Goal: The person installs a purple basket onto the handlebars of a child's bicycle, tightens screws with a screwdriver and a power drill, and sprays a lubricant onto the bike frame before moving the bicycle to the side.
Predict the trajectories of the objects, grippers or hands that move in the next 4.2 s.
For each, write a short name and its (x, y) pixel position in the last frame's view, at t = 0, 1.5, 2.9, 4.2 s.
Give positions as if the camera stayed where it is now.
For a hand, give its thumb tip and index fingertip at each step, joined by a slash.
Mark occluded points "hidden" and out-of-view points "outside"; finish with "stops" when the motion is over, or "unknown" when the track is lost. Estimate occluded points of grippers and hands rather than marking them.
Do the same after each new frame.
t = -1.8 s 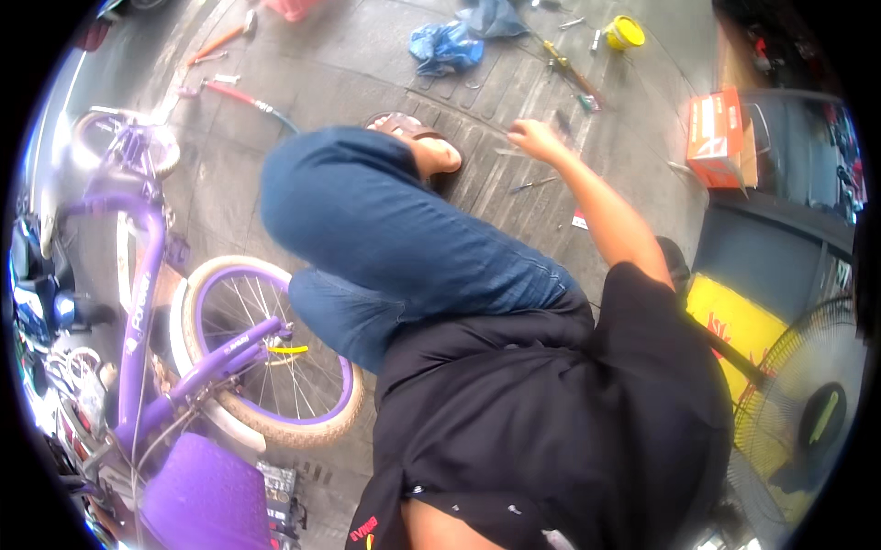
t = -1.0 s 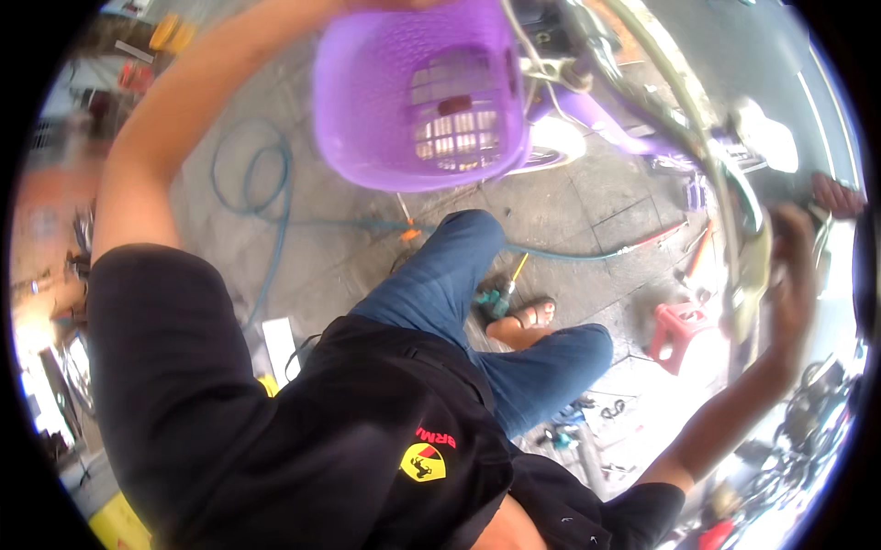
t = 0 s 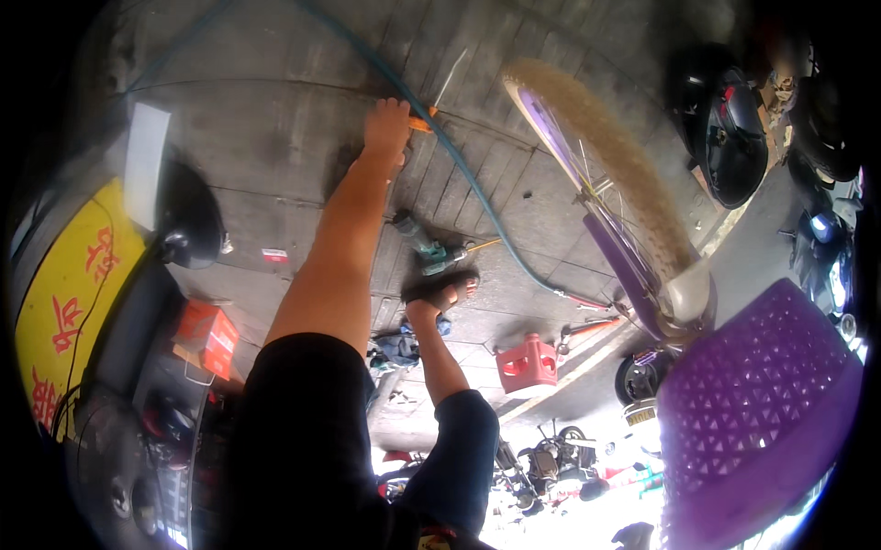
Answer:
purple child's bicycle with basket: (681, 323) (681, 323) (681, 323) (694, 340)
orange T-handle screwdriver: (425, 120) (407, 408) (733, 538) hidden
left hand: (401, 127)/(400, 112) (361, 455)/(328, 418) unknown
right hand: (444, 310)/(466, 302) (644, 512)/(663, 496) outside/(737, 542) unknown

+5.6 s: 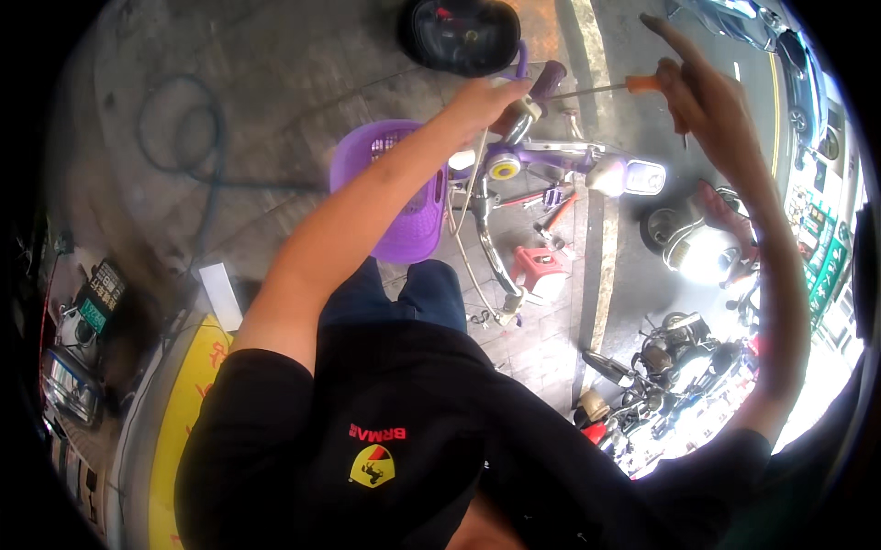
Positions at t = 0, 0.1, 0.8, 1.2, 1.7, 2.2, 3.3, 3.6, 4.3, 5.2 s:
right hand: (662, 73)/(650, 46) (665, 72)/(652, 53) (649, 51)/(647, 39) (669, 125)/(648, 71) (666, 44)/(656, 72) (664, 92)/(652, 58) (669, 55)/(662, 63) (678, 102)/(655, 62) (643, 102)/(661, 92) (639, 37)/(641, 70)

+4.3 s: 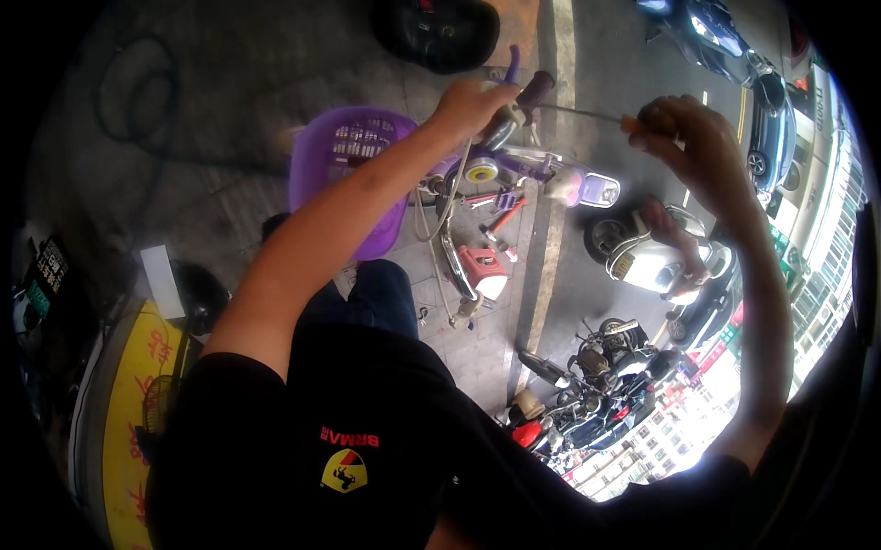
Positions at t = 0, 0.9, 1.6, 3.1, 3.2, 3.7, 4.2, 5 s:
purple child's bicycle with basket: (478, 168) (477, 171) (481, 181) (480, 223) (479, 221) (479, 225) (468, 228) (467, 248)
orange T-handle screwdriver: (629, 124) (630, 127) (621, 184) (457, 282) (454, 283) (518, 309) (532, 350) (529, 376)
left hand: (515, 92)/(509, 107) (519, 99)/(510, 112) (484, 80)/(484, 96) (428, 268)/(426, 257) (424, 265)/(426, 255) (434, 256)/(435, 248) (441, 255)/(444, 248) (450, 261)/(453, 253)
right hand: (638, 133)/(655, 128) (651, 75)/(643, 104) (659, 171)/(635, 169) (445, 292)/(448, 276) (443, 291)/(447, 275) (516, 312)/(523, 287) (517, 360)/(531, 333) (523, 388)/(527, 359)

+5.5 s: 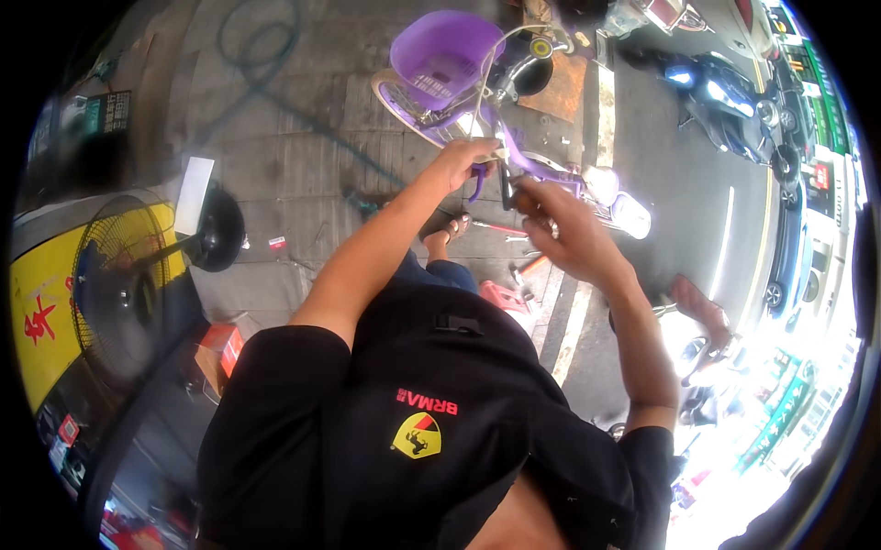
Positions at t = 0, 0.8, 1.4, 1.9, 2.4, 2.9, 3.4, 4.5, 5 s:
orange T-handle screwdriver: (530, 199) (535, 185) (545, 170) (533, 163) (536, 192) (528, 185) (556, 168) (535, 201) (529, 179)
right hand: (534, 222)/(521, 183) (551, 184)/(551, 149) (557, 197)/(570, 163) (579, 195)/(537, 161) (555, 160)/(557, 139) (551, 193)/(541, 167) (583, 169)/(567, 154) (558, 209)/(553, 182) (548, 180)/(544, 165)

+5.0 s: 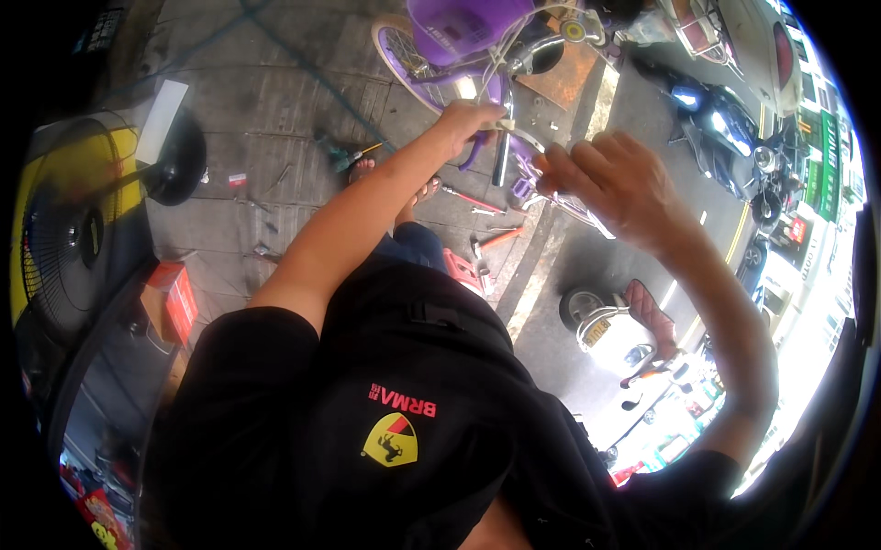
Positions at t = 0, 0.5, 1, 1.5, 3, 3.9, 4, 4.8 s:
purple child's bicycle with basket: (496, 91) (498, 92) (498, 94) (496, 88) (500, 99) (530, 101) stops
orange T-handle screwdriver: (542, 162) (558, 151) (558, 162) (573, 187) (555, 235) (500, 170) (481, 164) (408, 187)
left hand: (503, 110)/(502, 117) (498, 104)/(503, 116) (498, 111)/(511, 121) (500, 115)/(512, 120) (498, 127)/(510, 128) (491, 158)/(498, 154) (489, 159)/(493, 156) (483, 159)/(447, 157)
right hand: (563, 169)/(563, 152) (589, 171)/(567, 144) (580, 192)/(573, 187) (549, 180)/(566, 176) (544, 193)/(540, 202) (512, 169)/(511, 169) (503, 170)/(501, 168) (577, 37)/(580, 8)

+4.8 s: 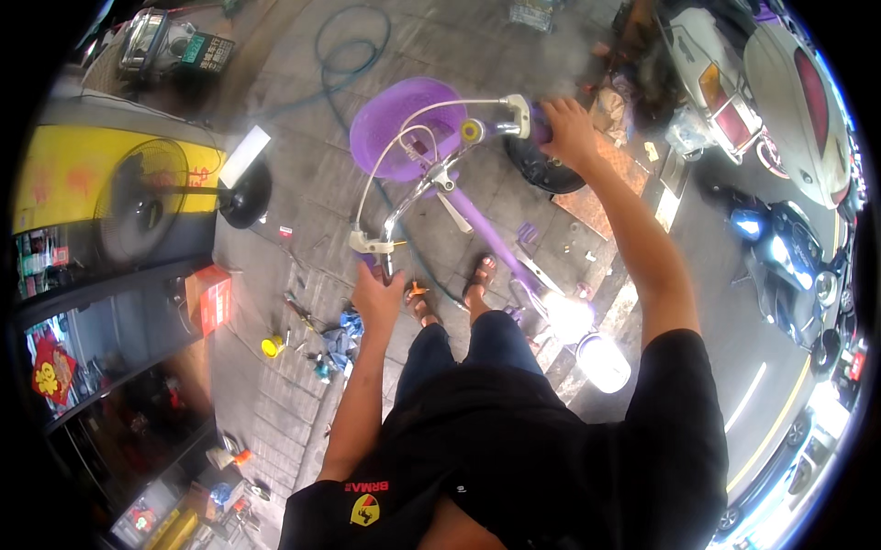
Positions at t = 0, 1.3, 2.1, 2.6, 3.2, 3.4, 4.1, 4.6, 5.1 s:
purple child's bicycle with basket: (471, 213) (449, 223) (469, 199) (455, 225) (452, 214) (453, 221) (448, 218) (461, 223) (463, 260)
left hand: (404, 273)/(374, 264) (414, 248)/(392, 246) (422, 247)/(392, 236) (425, 263)/(401, 255) (430, 267)/(407, 259) (429, 269)/(404, 262) (420, 264)/(396, 257) (421, 256)/(398, 249) (410, 251)/(385, 248)
right hand: (548, 143)/(545, 106) (548, 106)/(552, 83) (578, 100)/(582, 75) (556, 103)/(555, 76) (556, 103)/(556, 77) (558, 102)/(561, 81) (553, 97)/(557, 76) (562, 91)/(563, 68) (547, 96)/(558, 60)

